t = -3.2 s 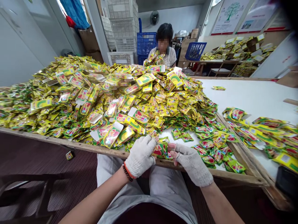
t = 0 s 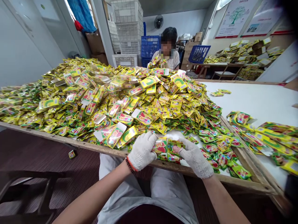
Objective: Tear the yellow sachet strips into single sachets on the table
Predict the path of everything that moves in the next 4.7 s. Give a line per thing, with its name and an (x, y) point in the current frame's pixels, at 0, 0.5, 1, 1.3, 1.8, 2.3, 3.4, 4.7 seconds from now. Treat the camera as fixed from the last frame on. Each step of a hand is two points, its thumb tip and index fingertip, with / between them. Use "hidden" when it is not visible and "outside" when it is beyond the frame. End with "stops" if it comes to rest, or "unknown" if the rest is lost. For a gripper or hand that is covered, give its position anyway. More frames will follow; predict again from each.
left hand: (154, 152)/(158, 139) (155, 153)/(160, 139) (157, 154)/(161, 138) (158, 154)/(161, 139) (166, 148)/(162, 144) (166, 152)/(160, 141) (166, 127)/(162, 123) (164, 131)/(163, 126)
right hand: (174, 146)/(173, 141) (172, 147)/(171, 146) (173, 151)/(167, 145) (175, 147)/(172, 143) (173, 147)/(171, 148) (177, 148)/(172, 143) (194, 136)/(193, 136) (174, 126)/(175, 122)

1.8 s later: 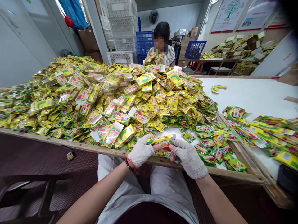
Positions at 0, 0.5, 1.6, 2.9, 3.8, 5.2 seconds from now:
bunch of green and yellow sachets: hidden hidden hidden (170, 121) (177, 123) (167, 128)
left hand: (163, 145)/(159, 142) (163, 149)/(157, 139) (163, 125)/(159, 120) (161, 129)/(160, 123) (168, 122)/(165, 122) (146, 111)/(134, 109)
right hand: (170, 144)/(168, 145) (174, 145)/(169, 140) (191, 132)/(190, 132) (172, 123)/(172, 119) (179, 119)/(179, 118) (167, 126)/(167, 125)

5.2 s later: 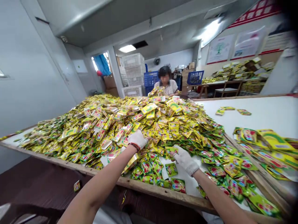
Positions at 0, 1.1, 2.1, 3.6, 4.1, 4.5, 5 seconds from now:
yellow printed sachet carton: (142, 138) (163, 172) (165, 175) hidden hidden hidden hidden
bunch of green and yellow sachets: (171, 153) (179, 169) (175, 173) hidden hidden hidden hidden
left hand: (149, 136)/(140, 134) (162, 180)/(162, 162) (163, 184)/(167, 166) unknown
right hand: (170, 151)/(170, 150) (179, 168)/(181, 168) (174, 172)/(180, 178) unknown

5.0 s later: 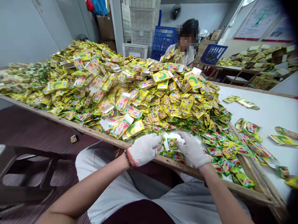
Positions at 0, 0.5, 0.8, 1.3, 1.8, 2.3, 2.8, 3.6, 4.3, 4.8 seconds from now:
yellow printed sachet carton: (134, 129) (134, 129) (134, 129) (134, 129) (156, 130) (157, 140) (158, 148) (159, 150) (162, 151) (162, 154)
bunch of green and yellow sachets: hidden (179, 139) (171, 140) (169, 143) (183, 141) (184, 141) (185, 141) (184, 145) (182, 148) (179, 155)
left hand: (160, 145)/(160, 146) (159, 117)/(158, 116) (169, 135)/(166, 137) (169, 142)/(164, 140) (156, 133)/(155, 117) unknown
right hand: (176, 142)/(177, 137) (181, 141)/(181, 138) (176, 142)/(175, 138) (171, 142)/(169, 138) (187, 140)/(183, 136) unknown

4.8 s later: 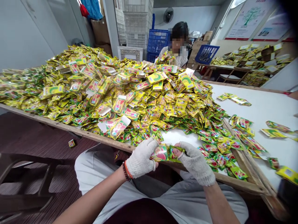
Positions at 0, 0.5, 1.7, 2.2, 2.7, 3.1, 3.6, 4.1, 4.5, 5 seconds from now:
yellow printed sachet carton: (160, 153) (162, 154) (163, 152) (200, 131) hidden hidden hidden hidden hidden hidden
bunch of green and yellow sachets: hidden hidden hidden hidden hidden (173, 127) (170, 138) (164, 140) (164, 143) (166, 145)
left hand: (155, 162)/(161, 145) (153, 161)/(163, 145) (168, 154)/(162, 146) (164, 137)/(162, 131) (158, 133)/(155, 132) (159, 141)/(158, 136) (160, 142)/(158, 133) (164, 138)/(162, 138) (166, 143)/(159, 144) (121, 135)/(115, 124)
right hand: (174, 150)/(173, 148) (170, 153)/(168, 148) (172, 155)/(169, 156) (207, 143)/(206, 142) (164, 124)/(166, 125) (171, 129)/(172, 130) (171, 138)/(169, 138) (165, 139)/(163, 139) (164, 143)/(164, 136) (164, 143)/(163, 139)

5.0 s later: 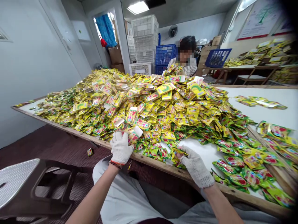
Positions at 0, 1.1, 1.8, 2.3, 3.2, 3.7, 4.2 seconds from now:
yellow printed sachet carton: (132, 136) (174, 161) (176, 156) hidden hidden hidden hidden
yellow printed sachet carton: (142, 124) (142, 124) (142, 124) (142, 124) (142, 124) (141, 123) (162, 147)
bunch of green and yellow sachets: hidden hidden hidden hidden (172, 143) (184, 146) (182, 150)
left hand: (134, 144)/(129, 134) (166, 164)/(171, 150) (177, 155)/(174, 150) (170, 137)/(172, 134) (171, 143)/(166, 139) (151, 131)/(155, 127) (151, 145)/(164, 144)
right hand: (177, 153)/(176, 149) (183, 158)/(179, 161) (184, 159)/(187, 166) (185, 140)/(185, 143) (175, 145)/(177, 144) (182, 145)/(183, 141) (182, 146)/(181, 144)

